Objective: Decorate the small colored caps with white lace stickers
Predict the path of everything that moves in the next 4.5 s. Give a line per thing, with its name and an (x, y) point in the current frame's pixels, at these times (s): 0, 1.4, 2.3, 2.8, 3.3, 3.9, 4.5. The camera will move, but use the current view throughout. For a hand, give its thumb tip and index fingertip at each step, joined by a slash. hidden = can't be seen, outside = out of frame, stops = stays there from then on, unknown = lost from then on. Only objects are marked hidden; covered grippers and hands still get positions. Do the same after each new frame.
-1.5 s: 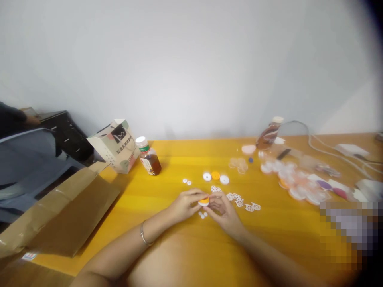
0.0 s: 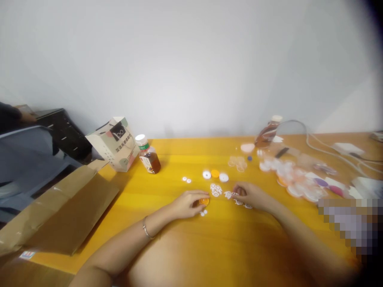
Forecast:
white lace sticker: hidden (220, 185) (210, 191) (209, 190) (209, 191) (209, 192) (222, 184)
left hand: (204, 206)/(212, 198) (209, 188)/(210, 186) (209, 187)/(211, 185) (208, 186)/(211, 185) (208, 187)/(211, 186) (207, 189)/(209, 189) (205, 187)/(214, 182)
right hand: (232, 195)/(236, 197) (220, 188)/(221, 184) (214, 192)/(211, 189) (213, 193)/(210, 189) (212, 193)/(209, 190) (213, 194)/(209, 193) (222, 187)/(223, 182)

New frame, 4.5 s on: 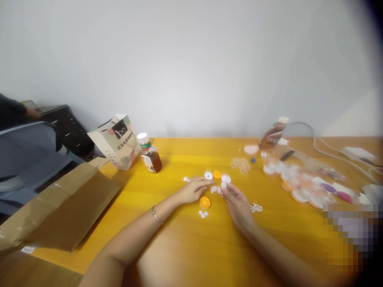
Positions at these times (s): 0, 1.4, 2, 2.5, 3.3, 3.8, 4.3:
white lace sticker: (224, 186) (240, 176) (237, 176) (226, 179) (213, 189) (212, 190) (211, 191)
bunch of white lace stickers: (256, 208) (236, 201) (231, 203) (225, 198) hidden hidden hidden
left hand: (207, 188)/(216, 183) (208, 189)/(211, 189) (224, 217)/(225, 217) (215, 198)/(219, 199) (210, 188)/(218, 185) (210, 189)/(216, 186) (210, 191)/(213, 187)
right hand: (224, 189)/(226, 184) (240, 178)/(241, 175) (238, 179)/(240, 176) (226, 185)/(228, 179) (214, 195)/(214, 188) (213, 197)/(214, 189) (214, 195)/(213, 192)

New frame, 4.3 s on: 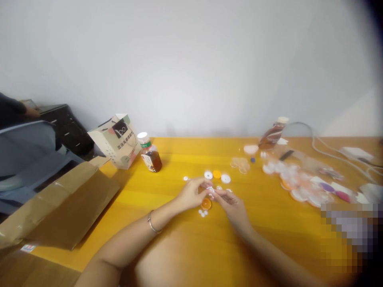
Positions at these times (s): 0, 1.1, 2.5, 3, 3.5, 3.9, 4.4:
orange cap: (206, 204) (206, 202) (211, 203) (211, 203) (210, 202) (210, 198) (212, 196)
white lace sticker: (211, 191) (205, 198) (213, 201) (211, 200) (210, 198) (208, 195) (208, 192)
bunch of clear plastic lids: (240, 164) (240, 164) (243, 164) (224, 168) (205, 165) stops
clear plastic lid: hidden hidden hidden hidden (199, 164) (199, 166) (207, 190)
left hand: (210, 190)/(213, 187) (204, 197)/(208, 198) (242, 169)/(248, 162) (228, 170)/(231, 167) (203, 170)/(202, 159) (199, 168)/(197, 161) (209, 194)/(210, 186)
right hand: (214, 194)/(212, 191) (206, 206)/(206, 196) (212, 206)/(209, 200) (211, 207)/(208, 201) (211, 205)/(207, 196) (210, 203)/(209, 193) (210, 201)/(210, 189)

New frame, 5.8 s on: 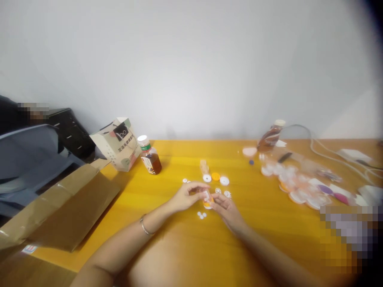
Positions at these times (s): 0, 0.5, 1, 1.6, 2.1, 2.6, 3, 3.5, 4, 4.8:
left hand: (206, 194)/(210, 188) (208, 197)/(206, 192) (207, 196)/(207, 190) (208, 199)/(206, 196) (204, 199)/(212, 190) (207, 196)/(207, 190) (205, 195)/(207, 183) (205, 195)/(209, 183) (205, 194)/(210, 185) (206, 193)/(208, 181)
right hand: (210, 203)/(207, 198) (208, 205)/(207, 199) (208, 205)/(208, 199) (210, 206)/(210, 197) (209, 205)/(208, 200) (207, 205)/(208, 200) (209, 203)/(207, 199) (210, 202)/(207, 198) (210, 202)/(207, 198) (211, 201)/(214, 192)

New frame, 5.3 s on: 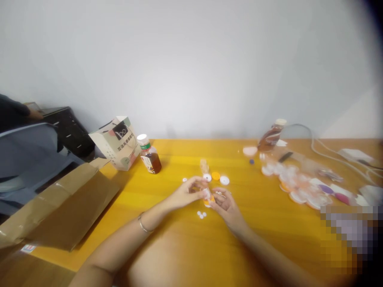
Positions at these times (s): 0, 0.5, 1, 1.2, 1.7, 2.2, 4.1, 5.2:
left hand: (207, 193)/(209, 183) (206, 193)/(208, 181) (207, 195)/(206, 185) (207, 199)/(209, 188) (210, 202)/(211, 197) (212, 201)/(212, 196) outside/(241, 247) (232, 286)/(240, 247)
right hand: (212, 201)/(215, 192) (212, 202)/(215, 192) (212, 202)/(218, 198) (213, 201)/(218, 196) (215, 199)/(214, 195) (216, 198)/(214, 195) (259, 174)/(263, 170) (223, 194)/(225, 193)

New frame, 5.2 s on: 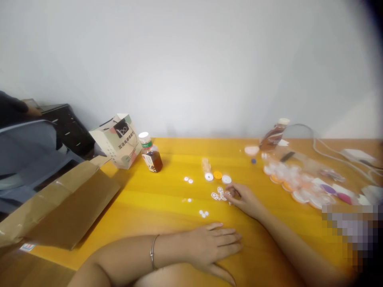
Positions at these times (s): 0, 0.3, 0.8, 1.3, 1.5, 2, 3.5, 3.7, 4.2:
white disc with center hole: (209, 177) (209, 177) (209, 177) (209, 177) (209, 177) (209, 177) (209, 177) (207, 191) (206, 197)
left hand: (236, 286)/(243, 247) (225, 227)/(229, 212) (200, 183)/(205, 173) (195, 180)/(199, 176) (188, 177)/(190, 178) (191, 180)/(193, 183) (207, 179)/(207, 180) (202, 193)/(203, 193) (202, 200)/(201, 201)
right hand: (226, 193)/(226, 192) (224, 196)/(224, 192) (229, 186)/(228, 185) stops

